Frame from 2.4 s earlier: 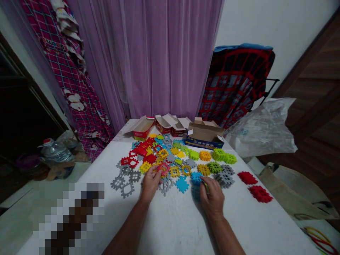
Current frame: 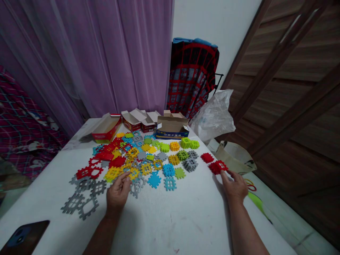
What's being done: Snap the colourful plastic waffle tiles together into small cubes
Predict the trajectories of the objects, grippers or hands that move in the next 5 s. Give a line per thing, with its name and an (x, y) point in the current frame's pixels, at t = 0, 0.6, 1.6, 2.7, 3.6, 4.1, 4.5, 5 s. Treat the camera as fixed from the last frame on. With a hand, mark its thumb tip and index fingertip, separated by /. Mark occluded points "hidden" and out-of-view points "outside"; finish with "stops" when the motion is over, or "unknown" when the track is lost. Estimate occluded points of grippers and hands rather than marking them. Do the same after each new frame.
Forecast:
red waffle tile with opening: hidden hidden hidden hidden hidden hidden (122, 144) (127, 154)
left hand: (129, 178)/(129, 173) (128, 178)/(129, 174) (128, 178)/(129, 173) (111, 152)/(110, 148) (129, 156)/(131, 152) (121, 152)/(124, 147) (124, 150)/(123, 143) (125, 150)/(127, 149)
right hand: (223, 171)/(227, 171) (220, 172)/(224, 172) (219, 172)/(224, 172) (175, 177)/(173, 172) (174, 177)/(172, 172) stops

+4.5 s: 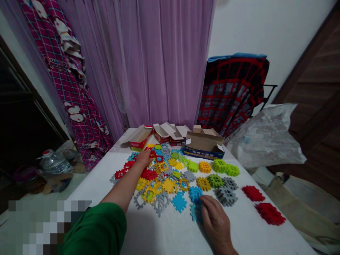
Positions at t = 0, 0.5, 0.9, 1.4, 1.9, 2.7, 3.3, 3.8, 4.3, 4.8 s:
red waffle tile with opening: (151, 154) (155, 164) (156, 177) (158, 179) (163, 179) (167, 188) (168, 188) (168, 191) stops
left hand: (153, 159)/(152, 152) (154, 160)/(156, 159) (149, 175)/(151, 170) (155, 185)/(159, 173) (162, 186)/(161, 172) (142, 184)/(145, 180) stops
right hand: (204, 205)/(199, 199) (204, 205)/(199, 198) (205, 206)/(200, 199) (205, 206)/(200, 199) (205, 205)/(200, 199) (182, 201)/(177, 192) (176, 192)/(171, 182) (176, 196)/(174, 187) (178, 195)/(177, 190) (170, 199)/(176, 198)

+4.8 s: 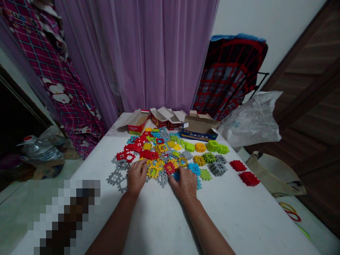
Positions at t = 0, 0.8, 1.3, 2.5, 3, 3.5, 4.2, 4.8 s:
red waffle tile with opening: (169, 168) (167, 168) (166, 167) (218, 173) (251, 175) stops
right hand: (171, 174)/(176, 173) (170, 174)/(173, 171) (170, 174)/(172, 171) (219, 182)/(222, 179) (257, 183)/(260, 182) (254, 181)/(256, 180) (254, 181)/(256, 179) (259, 182)/(258, 179)

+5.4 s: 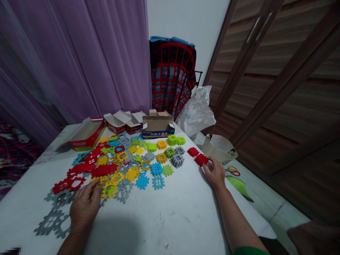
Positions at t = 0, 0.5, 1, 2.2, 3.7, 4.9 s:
red waffle tile with window holes: (109, 169) (109, 169) (109, 169) (109, 169) (129, 178) (186, 160)
left hand: (97, 186)/(99, 181) (98, 186)/(99, 181) (98, 186)/(99, 181) (97, 187)/(101, 181) (126, 189)/(124, 163) (105, 190)/(102, 175)
right hand: (204, 163)/(207, 159) (203, 164)/(205, 158) (203, 163)/(206, 159) (194, 165)/(193, 161) (138, 186)/(137, 173) (188, 168)/(193, 165)

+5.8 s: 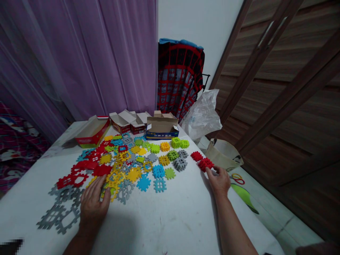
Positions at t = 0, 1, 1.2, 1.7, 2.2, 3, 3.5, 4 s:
solid red waffle tile: (102, 170) (102, 170) (102, 170) (102, 170) (108, 171) (107, 167) (143, 179) (154, 180)
left hand: (107, 188)/(105, 174) (107, 188)/(106, 174) (106, 188)/(105, 175) (88, 190)/(90, 181) (104, 178)/(106, 172) (104, 172)/(105, 163) (135, 184)/(139, 184) (149, 187)/(152, 187)
right hand: (208, 166)/(212, 168) (209, 167)/(212, 168) (212, 169)/(214, 168) (178, 175)/(177, 172) (163, 185)/(160, 183) (163, 184)/(159, 183) (148, 189)/(151, 176) (155, 188)/(156, 178)

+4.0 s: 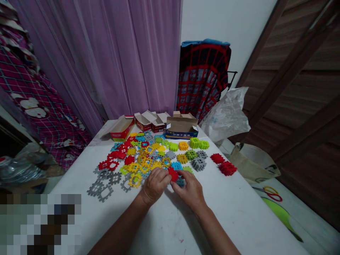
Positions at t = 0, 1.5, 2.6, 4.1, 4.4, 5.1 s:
solid red waffle tile: (173, 174) (218, 156) stops
left hand: (168, 178)/(171, 179) (154, 179)/(158, 170) (154, 178)/(156, 170) (128, 168)/(132, 163) (124, 166)/(131, 162) (127, 160)/(128, 161)
right hand: (173, 181)/(175, 172) (216, 157)/(225, 157) (230, 155)/(226, 154) (170, 174)/(165, 173) (170, 178)/(165, 176) (170, 179)/(167, 177)

